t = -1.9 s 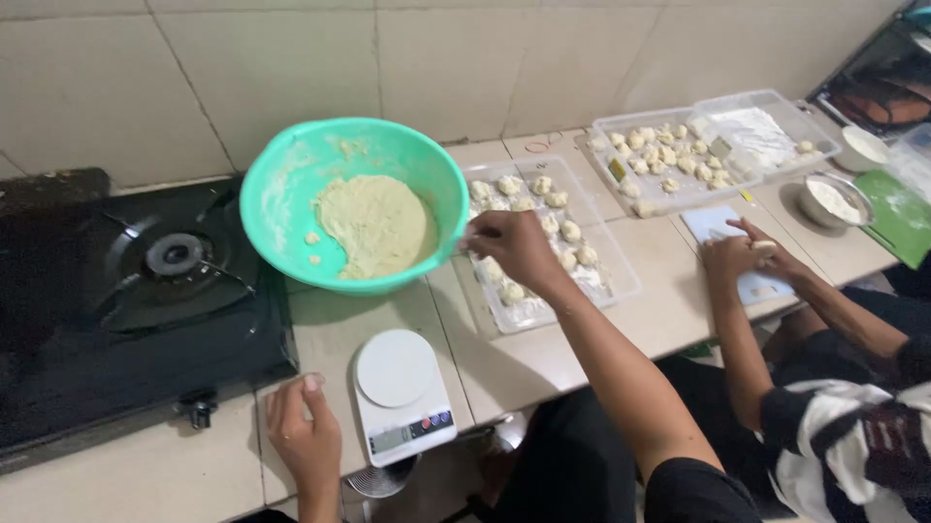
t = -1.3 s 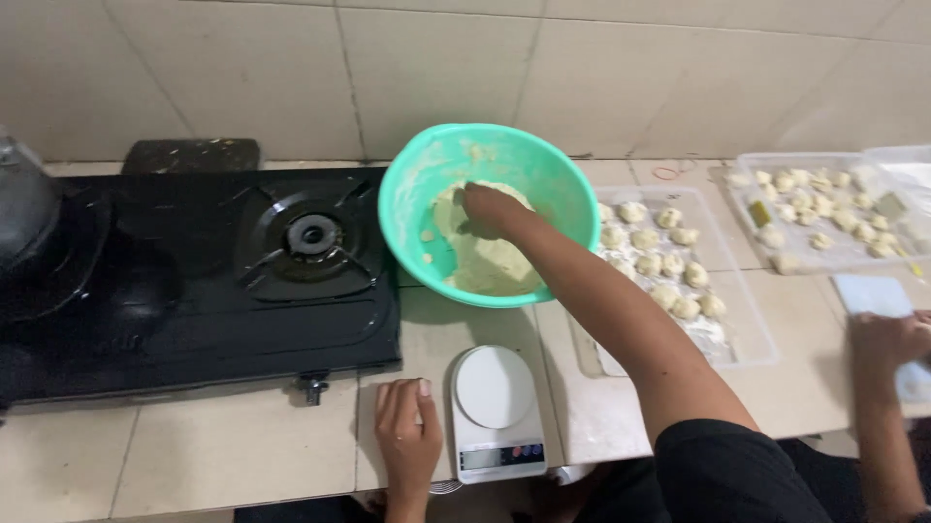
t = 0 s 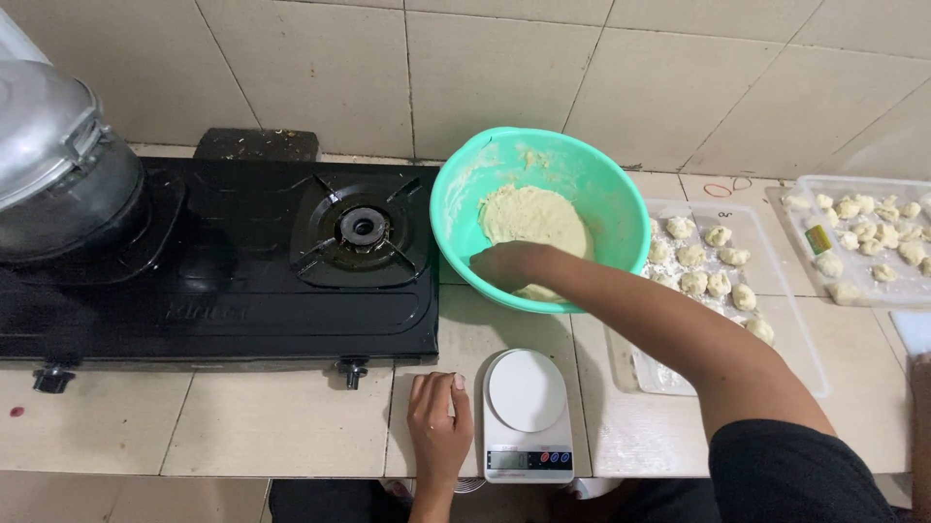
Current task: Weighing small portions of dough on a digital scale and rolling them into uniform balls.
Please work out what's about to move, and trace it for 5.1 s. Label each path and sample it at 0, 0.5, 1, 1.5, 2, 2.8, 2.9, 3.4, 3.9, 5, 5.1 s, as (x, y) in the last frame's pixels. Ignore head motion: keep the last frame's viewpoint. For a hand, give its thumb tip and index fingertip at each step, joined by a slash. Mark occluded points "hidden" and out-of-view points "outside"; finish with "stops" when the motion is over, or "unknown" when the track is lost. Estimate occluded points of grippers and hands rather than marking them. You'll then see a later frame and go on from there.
ball-sized dough portion: hidden hidden hidden hidden hidden (557, 226) (563, 222) (650, 182) (564, 239) (560, 439) (557, 449)
left hand: (456, 381)/(462, 386) (455, 380)/(463, 383) (456, 380)/(466, 386) (459, 381)/(467, 388) (460, 382)/(466, 387) (550, 241)/(547, 226) (544, 242)/(539, 226) (561, 250)/(531, 228) (599, 209)/(580, 199) (500, 341)/(486, 288) (491, 353)/(486, 298)
right hand: (500, 277)/(491, 281) (502, 272)/(488, 279) (519, 260)/(502, 269) (505, 254)/(510, 256) (522, 265)/(513, 270) (552, 222)/(551, 210) (558, 221)/(556, 208) (639, 181)/(635, 171) (591, 276)/(571, 232) outside/(573, 430) (601, 515)/(566, 423)

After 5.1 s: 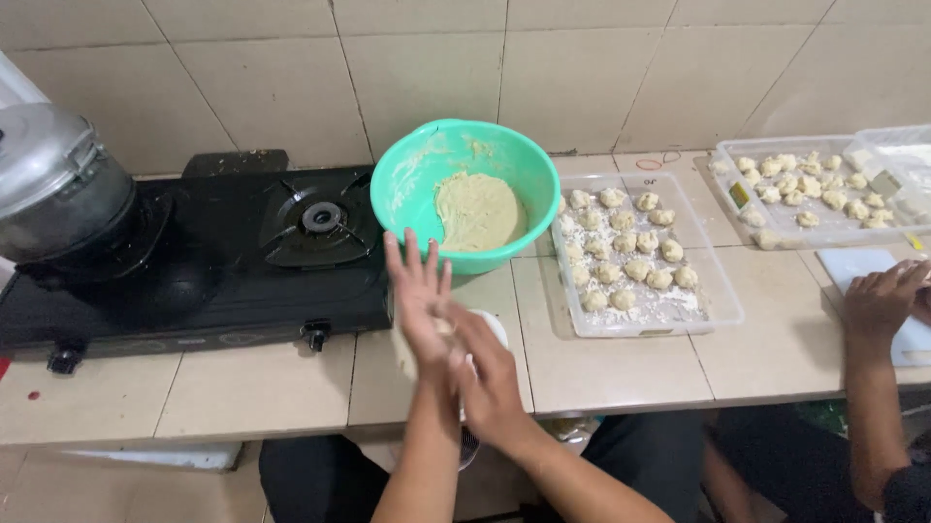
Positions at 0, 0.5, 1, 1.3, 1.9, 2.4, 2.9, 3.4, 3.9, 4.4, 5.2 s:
ball-sized dough portion: (444, 330) (456, 347) (474, 327) (465, 330) (464, 334) (464, 334) (463, 336) (475, 328) (464, 333) stops
small dough scrap: hidden hidden hidden hidden hidden hidden hidden hidden (503, 308) (539, 322) (519, 313)
left hand: (395, 267)/(401, 235) (397, 294)/(418, 260) (432, 305)/(438, 277) (377, 325)/(396, 314) (380, 330)/(398, 330) (368, 334)/(383, 336) (457, 351)/(458, 317) (469, 335)/(475, 321) (454, 332)/(452, 300) (347, 332)/(357, 323) (455, 351)/(455, 318)
right hand: (456, 354)/(440, 300) (446, 385)/(431, 327) (471, 317)/(477, 300) (474, 329)/(464, 321) (493, 320)/(486, 291) (543, 306)/(544, 300) (478, 347)/(466, 328) (480, 325)/(479, 318) (498, 313)/(502, 290) (540, 306)/(532, 301) (475, 341)/(461, 327)

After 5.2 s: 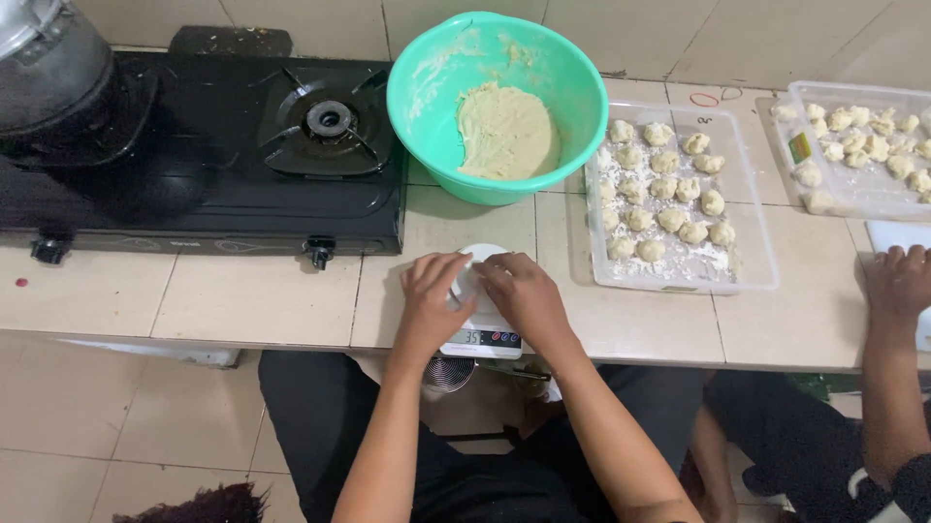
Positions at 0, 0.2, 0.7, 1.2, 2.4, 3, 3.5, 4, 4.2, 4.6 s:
small dough scrap: (546, 262) (541, 259) (529, 251) (548, 266) (506, 275) (540, 257) (562, 287) (547, 269) (531, 260) (495, 258)
left hand: (470, 293)/(475, 259) (483, 288)/(487, 261) (487, 282)/(490, 268) (464, 268)/(461, 238) (481, 290)/(481, 266) (498, 277)/(493, 270) (415, 261)/(426, 240) (405, 270)/(418, 242) (435, 261)/(434, 246) (480, 280)/(480, 257)
right hand: (493, 284)/(479, 268) (493, 275)/(487, 263) (524, 255)/(526, 246) (551, 269)/(548, 256) (493, 276)/(491, 264) (535, 254)/(531, 257) (582, 284)/(562, 278) (551, 267)/(549, 266) (531, 264)/(523, 257) (490, 270)/(485, 250)

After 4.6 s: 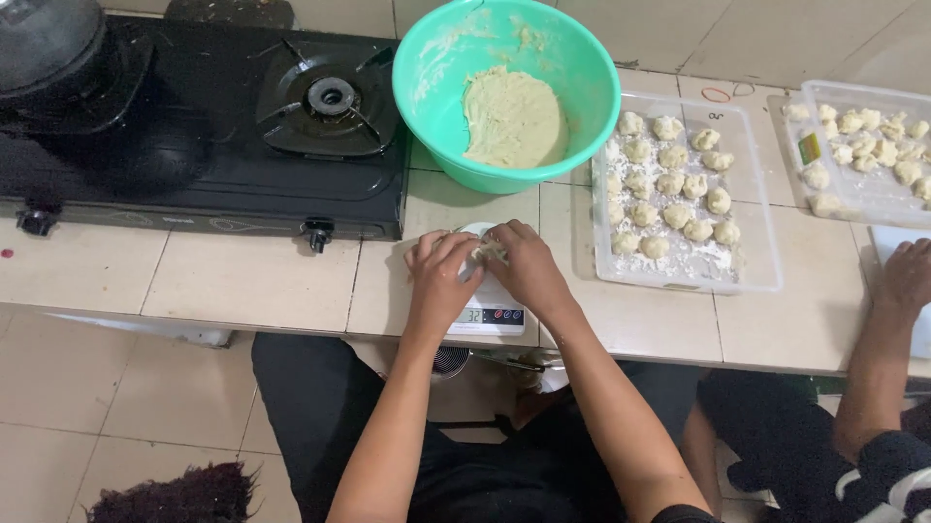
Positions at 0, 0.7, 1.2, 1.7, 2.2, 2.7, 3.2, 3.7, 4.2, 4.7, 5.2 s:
small dough scrap: (498, 247) (523, 229) (526, 258) (531, 256) (506, 247) (521, 231) (538, 213) (553, 257) (551, 249) (534, 241) (518, 234)
left hand: (481, 269)/(482, 245) (482, 259)/(480, 245) (488, 263)/(466, 228) (402, 248)/(405, 238) (435, 252)/(436, 241) (477, 259)/(476, 244) (476, 256)/(476, 247) (422, 237)/(412, 226) (382, 241)/(382, 237) (477, 269)/(478, 241) (493, 248)/(491, 244)
right hand: (491, 259)/(488, 238) (519, 232)/(518, 227) (530, 269)/(519, 252) (522, 263)/(525, 257) (502, 249)/(503, 234) (489, 244)/(484, 237) (537, 215)/(532, 208) (566, 247)/(550, 247) (557, 253)/(557, 240) (494, 253)/(490, 234) (516, 233)/(513, 235)

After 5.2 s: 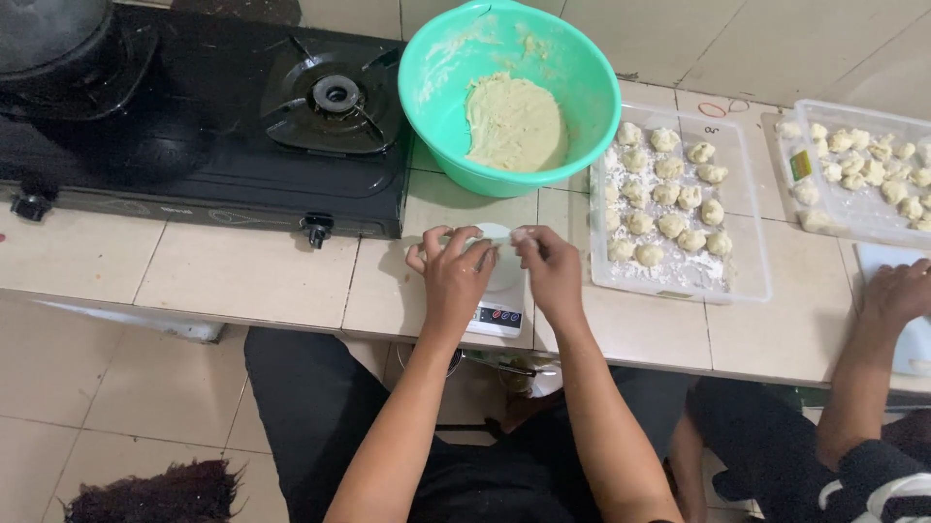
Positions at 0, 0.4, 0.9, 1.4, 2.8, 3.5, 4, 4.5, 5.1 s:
ball-sized dough portion: (489, 245) (489, 250) (489, 250) (489, 250) (489, 250) (489, 250) (486, 245) (452, 262) (487, 336)
small dough scrap: (519, 237) (543, 277) (549, 266) (551, 275) hidden (521, 110) stops
left hand: (494, 251)/(493, 246) (478, 236)/(477, 225) (394, 229)/(409, 231) (403, 231)/(416, 234) (350, 243)/(367, 233) (402, 246)/(408, 245) (425, 249)/(432, 247) (452, 222)/(451, 200) (394, 239)/(431, 202)
right hand: (518, 236)/(514, 238) (561, 265)/(545, 271) (551, 272)/(551, 260) (551, 268)/(553, 260) (571, 231)/(554, 233) (541, 161)/(544, 160) (486, 239)/(482, 237) (447, 345)/(455, 272) (493, 355)/(485, 313)

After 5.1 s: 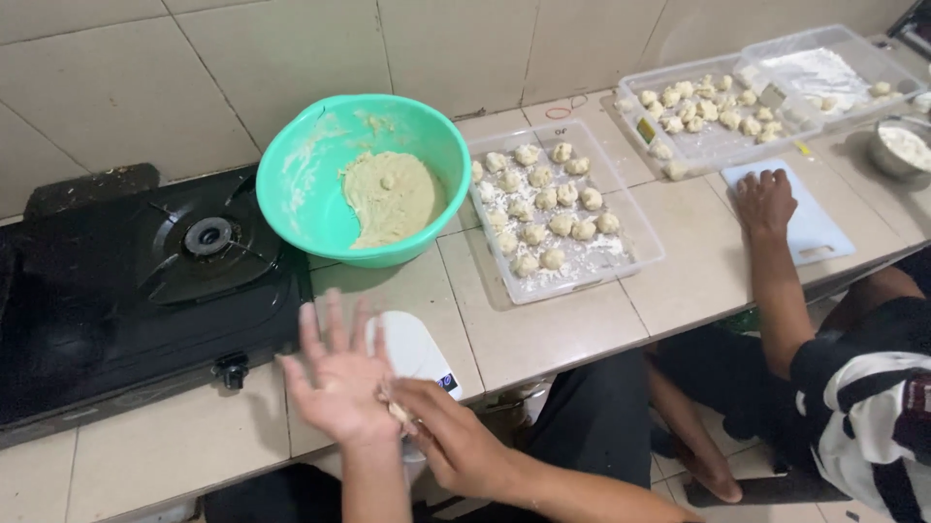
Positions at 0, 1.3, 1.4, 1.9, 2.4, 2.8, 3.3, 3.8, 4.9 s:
white digital kitchen scale: (412, 363) (412, 363) (412, 363) (412, 363) (397, 362) (415, 341) stops
ball-sized dough portion: (399, 413) (584, 249) (575, 236) stops
left hand: (285, 357)/(312, 306) (318, 352)/(323, 347) (318, 352)/(323, 347) (329, 367)/(317, 349) (367, 362)/(355, 341) (363, 306)/(362, 290) (330, 212)/(323, 219) (325, 213)/(331, 221) (391, 189)/(351, 154)
right hand: (409, 429)/(389, 392) (598, 239)/(591, 237) (598, 237)/(591, 239) (575, 240)/(567, 235) (562, 247)/(570, 240) (445, 375)/(437, 312) (363, 187)/(366, 168) (366, 216)/(364, 209) (362, 176)/(366, 163)

